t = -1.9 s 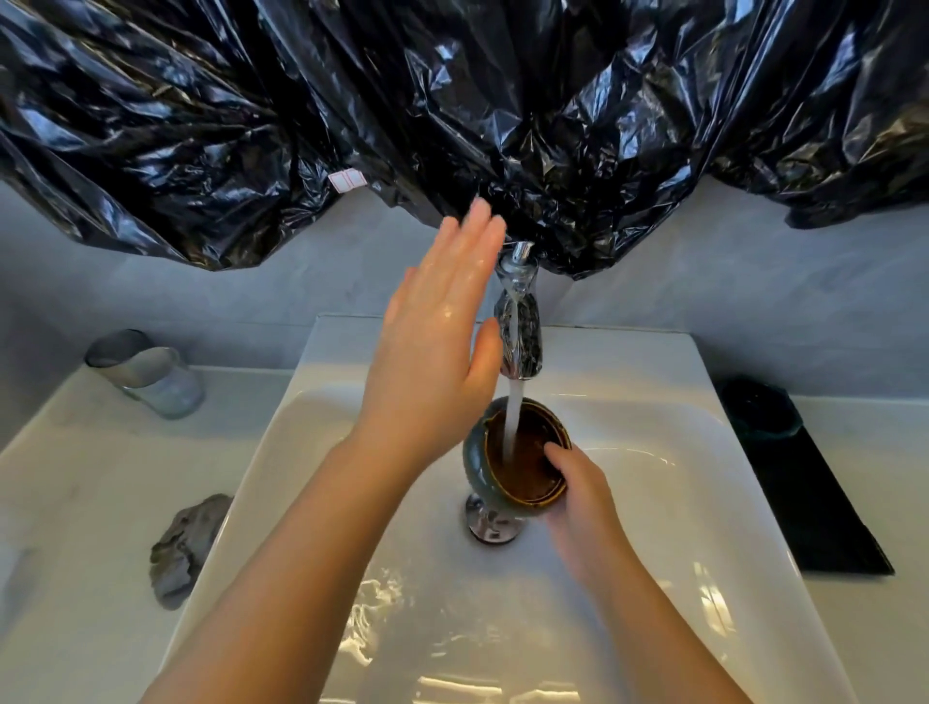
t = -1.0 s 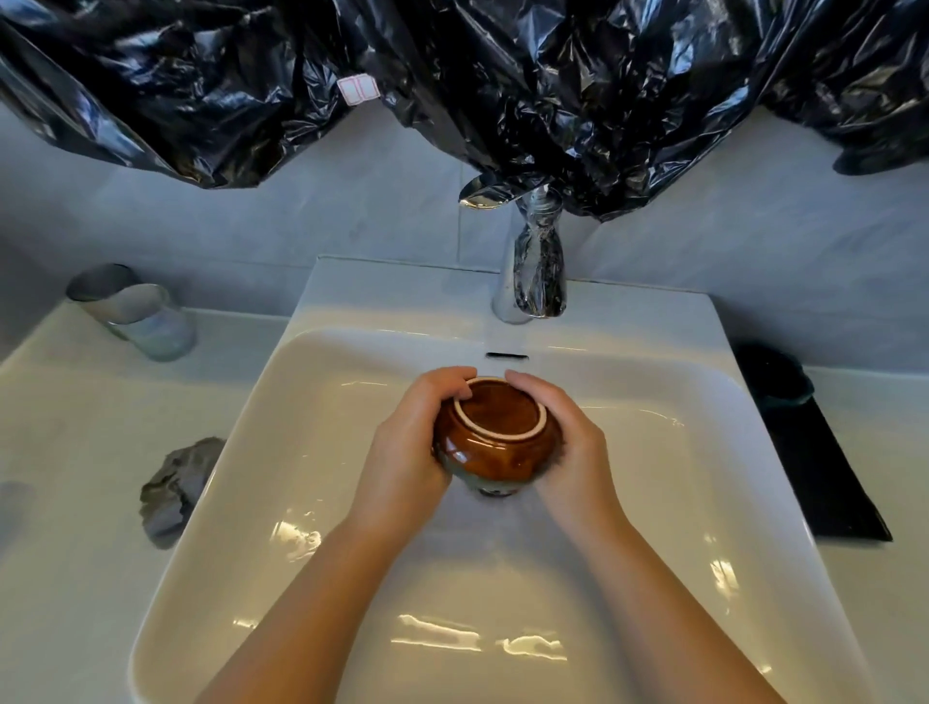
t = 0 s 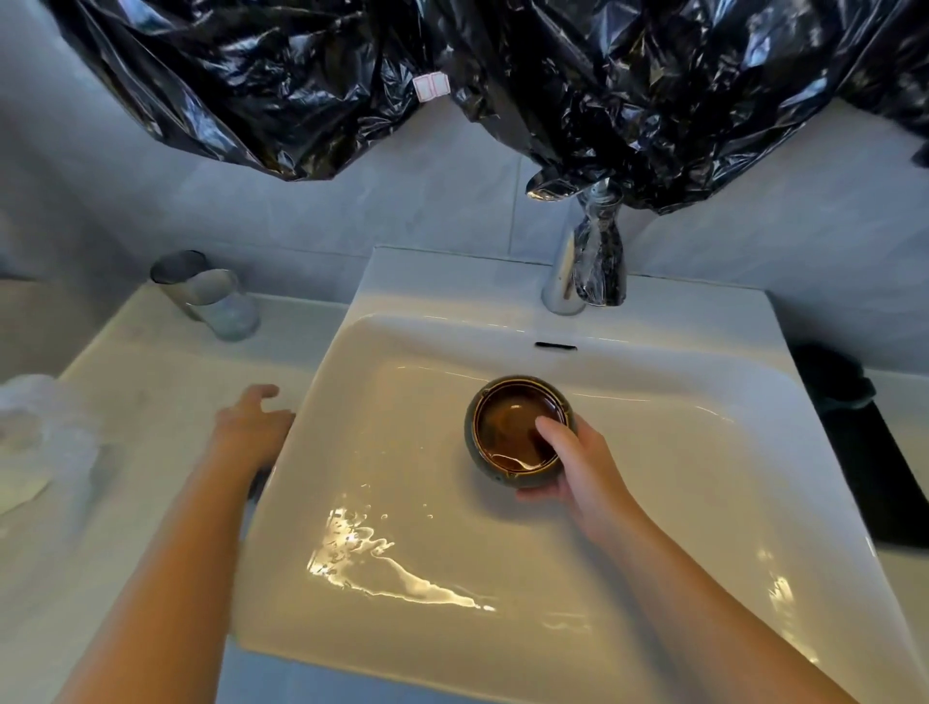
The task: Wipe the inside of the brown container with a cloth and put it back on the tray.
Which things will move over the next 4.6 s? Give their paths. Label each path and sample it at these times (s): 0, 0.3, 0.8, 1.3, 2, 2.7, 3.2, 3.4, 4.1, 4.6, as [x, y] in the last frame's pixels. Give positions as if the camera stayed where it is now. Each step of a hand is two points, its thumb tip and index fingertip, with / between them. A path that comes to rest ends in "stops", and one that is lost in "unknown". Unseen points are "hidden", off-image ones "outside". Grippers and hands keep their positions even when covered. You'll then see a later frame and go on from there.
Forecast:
brown and green ceramic container: [518, 431] [519, 430] [541, 417] [565, 422] [583, 418] [566, 426] [561, 408] [563, 408] [551, 423] [544, 419]
gray cloth: [260, 480] [274, 429] [353, 323] [534, 397] [582, 425] [562, 397] [546, 368] [557, 381] hidden hidden
left hand: [291, 414]/[278, 395] [282, 434]/[279, 428] [344, 361]/[337, 303] [530, 468]/[548, 403] [588, 483]/[590, 411] [580, 420]/[582, 402] [562, 380]/[569, 388] [575, 404]/[569, 388] [531, 370]/[559, 400] [526, 378]/[545, 386]
right hand: [534, 418]/[522, 410] [535, 417]/[524, 409] [560, 403]/[545, 396] [575, 390]/[555, 386] [614, 375]/[550, 386] [593, 383]/[547, 381] [562, 393]/[556, 346] [572, 364]/[523, 382] [554, 384]/[529, 383] [545, 370]/[517, 368]

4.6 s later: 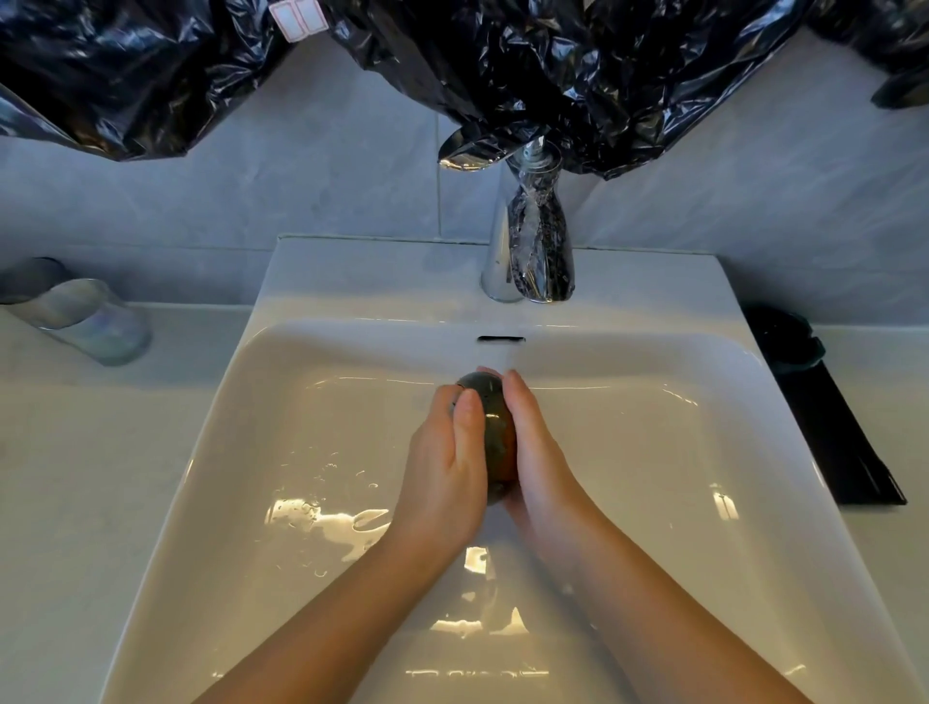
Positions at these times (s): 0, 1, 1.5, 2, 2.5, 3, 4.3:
gray cloth: hidden [443, 398] [453, 436] [463, 473] [472, 510] [471, 510] [453, 513]
left hand: [467, 390]/[492, 391] [456, 370]/[496, 404] [454, 363]/[501, 403] [448, 365]/[494, 399] [441, 363]/[502, 396] [446, 370]/[506, 400] [455, 370]/[522, 408]
right hand: [490, 374]/[457, 375] [478, 392]/[470, 363] [488, 408]/[483, 343] [485, 403]/[478, 348] [464, 409]/[481, 349] [475, 445]/[479, 361] [468, 491]/[482, 373]

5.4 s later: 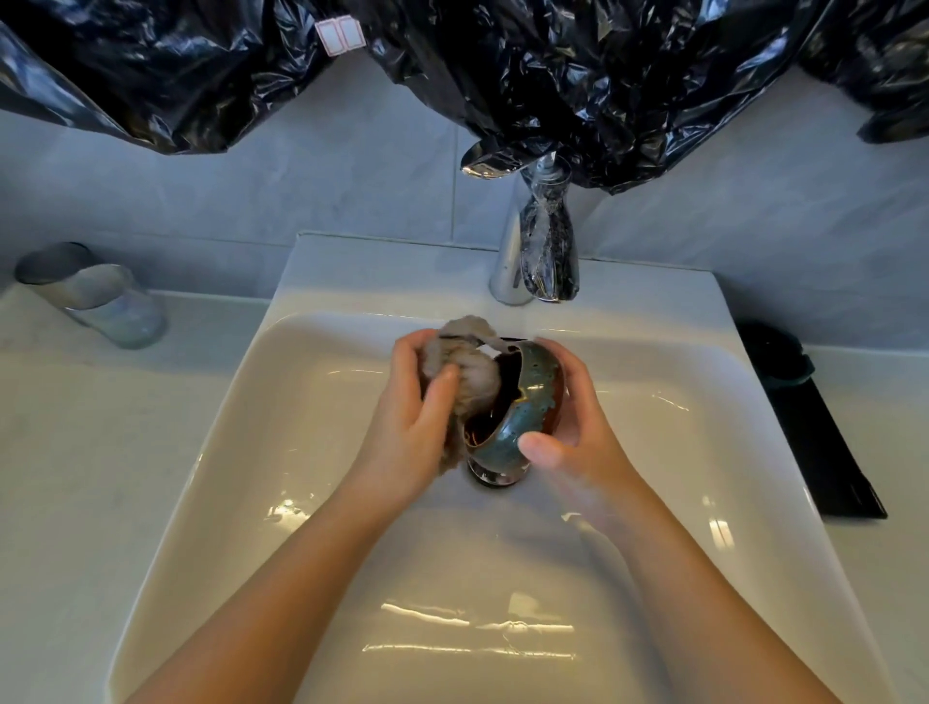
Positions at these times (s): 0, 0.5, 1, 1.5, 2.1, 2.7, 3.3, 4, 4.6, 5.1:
brown and green ceramic container: [515, 408] [514, 416] [520, 410] [508, 426] [504, 415] [508, 417] [492, 428] [531, 393] [486, 379] [481, 443]
gray cloth: [464, 380] [489, 392] [470, 427] [493, 406] [467, 444] [466, 425] [454, 425] [433, 452] [413, 392] [429, 392]
left hand: [454, 365]/[457, 340] [486, 404]/[490, 392] [486, 427]/[497, 370] [472, 405]/[495, 380] [480, 413]/[503, 425] [491, 394]/[506, 386] [470, 420]/[462, 446] [445, 398]/[476, 404] [449, 391]/[425, 360] [459, 402]/[449, 357]
right hand: [504, 444]/[518, 346] [499, 459]/[508, 358] [511, 452]/[518, 355] [514, 424]/[477, 376] [475, 472]/[499, 358] [485, 451]/[502, 354] [486, 469]/[493, 373] [536, 420]/[518, 351] [511, 401]/[520, 343] [517, 409]/[496, 369]

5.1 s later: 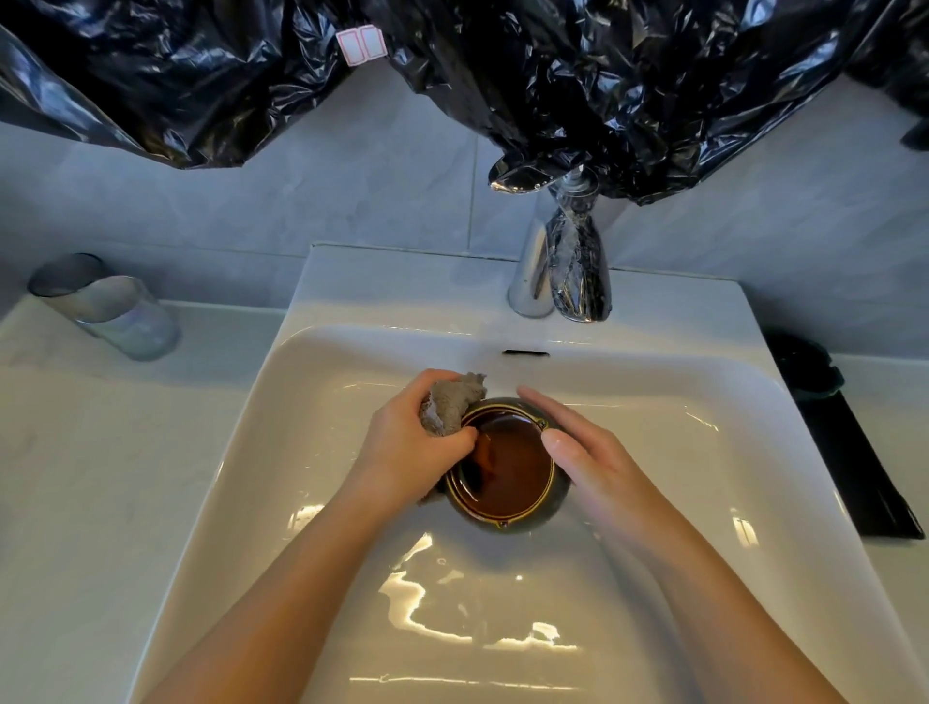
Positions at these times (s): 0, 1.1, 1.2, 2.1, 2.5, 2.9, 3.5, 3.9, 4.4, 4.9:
brown and green ceramic container: [504, 463] [513, 459] [510, 476] [532, 499] [515, 426] [526, 491] [524, 491] [501, 416] [514, 487] [506, 447]
gray cloth: [449, 409] [454, 406] [461, 412] [478, 433] [443, 416] [472, 424] [474, 419] [428, 395] [461, 419] [431, 415]
left hand: [479, 420]/[469, 374] [495, 420]/[476, 373] [492, 434]/[488, 387] [512, 463]/[514, 415] [496, 410]/[469, 378] [513, 451]/[505, 414] [515, 448]/[507, 404] [465, 395]/[444, 362] [501, 449]/[491, 404] [486, 420]/[464, 391]
right hand: [541, 428]/[518, 386] [550, 423]/[519, 423] [539, 433]/[513, 440] [546, 439]/[546, 491] [552, 404]/[525, 400] [539, 424]/[520, 464] [545, 430]/[527, 467] [541, 409]/[514, 417] [538, 427]/[514, 466] [543, 413]/[513, 427]

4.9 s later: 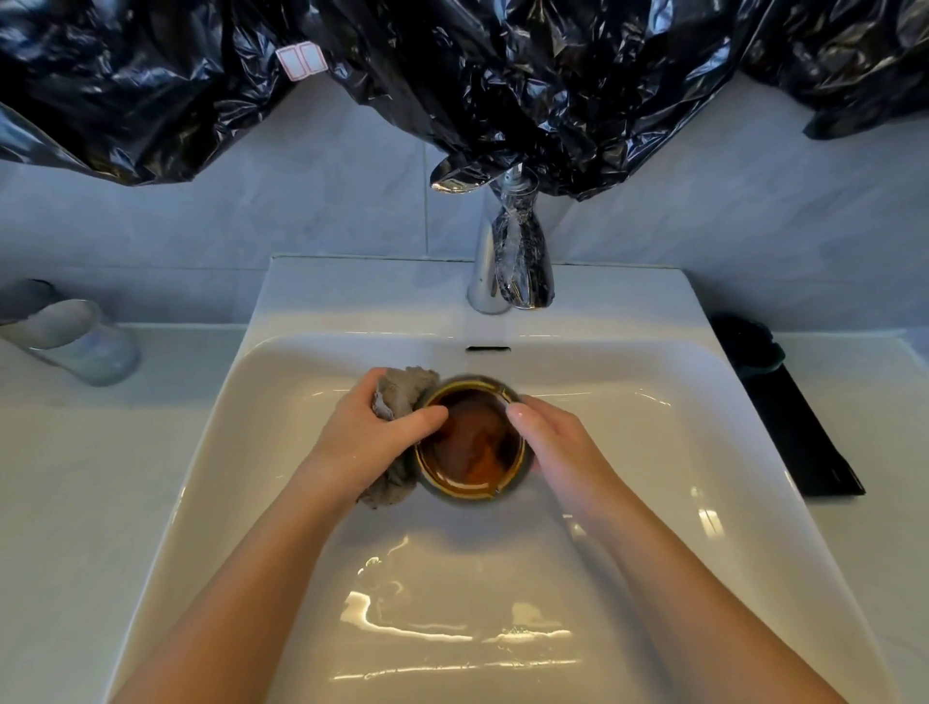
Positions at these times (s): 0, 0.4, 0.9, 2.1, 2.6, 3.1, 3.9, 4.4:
brown and green ceramic container: [472, 438] [463, 438] [458, 452] [515, 405] [466, 465] [492, 428] [476, 416] [392, 483]
gray cloth: [398, 414] [392, 413] [406, 406] [461, 428] [427, 404] [432, 417] [405, 448] [80, 470]
left hand: [450, 413]/[428, 388] [443, 410]/[423, 387] [448, 410]/[425, 384] [441, 424]/[476, 404] [418, 390]/[452, 362] [419, 407]/[451, 386] [406, 393]/[438, 356] [89, 419]/[118, 377]
right hand: [505, 403]/[477, 419] [500, 409]/[474, 414] [425, 516]/[460, 369] [506, 398]/[466, 392] [473, 473]/[427, 428] [492, 440]/[444, 409] [448, 483]/[475, 352] [353, 567]/[393, 397]

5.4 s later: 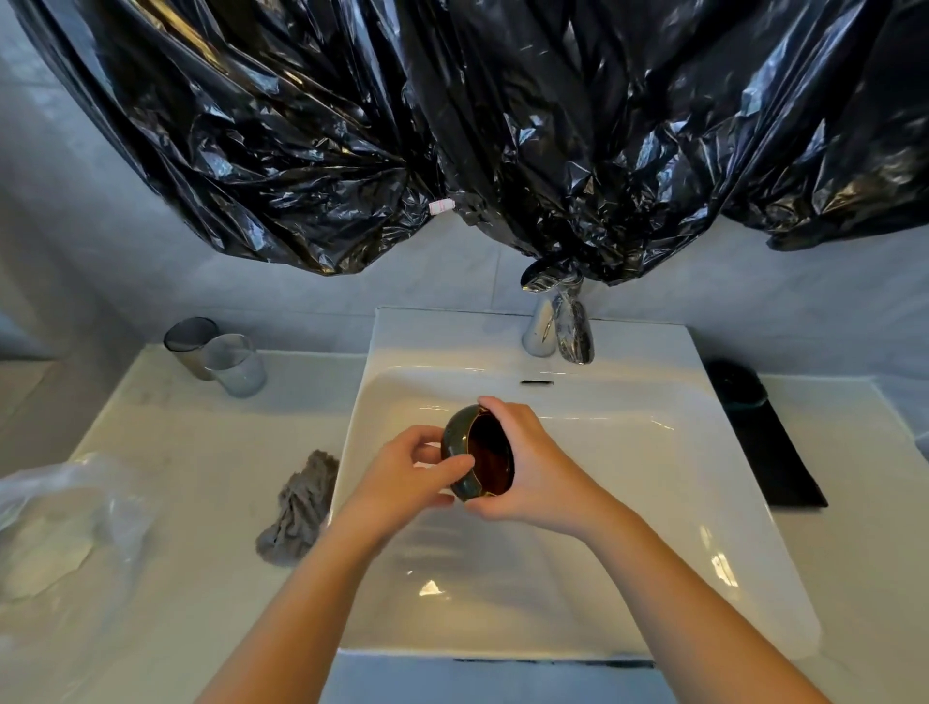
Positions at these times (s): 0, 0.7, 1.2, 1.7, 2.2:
brown and green ceramic container: [478, 453] [740, 437] [795, 441] [758, 455] [754, 459]
left hand: [470, 454]/[457, 431] [714, 424]/[697, 419] [780, 447]/[752, 420] [746, 465]/[714, 437] [747, 469]/[711, 436]
right hand: [456, 501]/[474, 396] [773, 424]/[754, 417] [826, 435]/[813, 429] [784, 451]/[776, 446] [779, 459]/[773, 447]

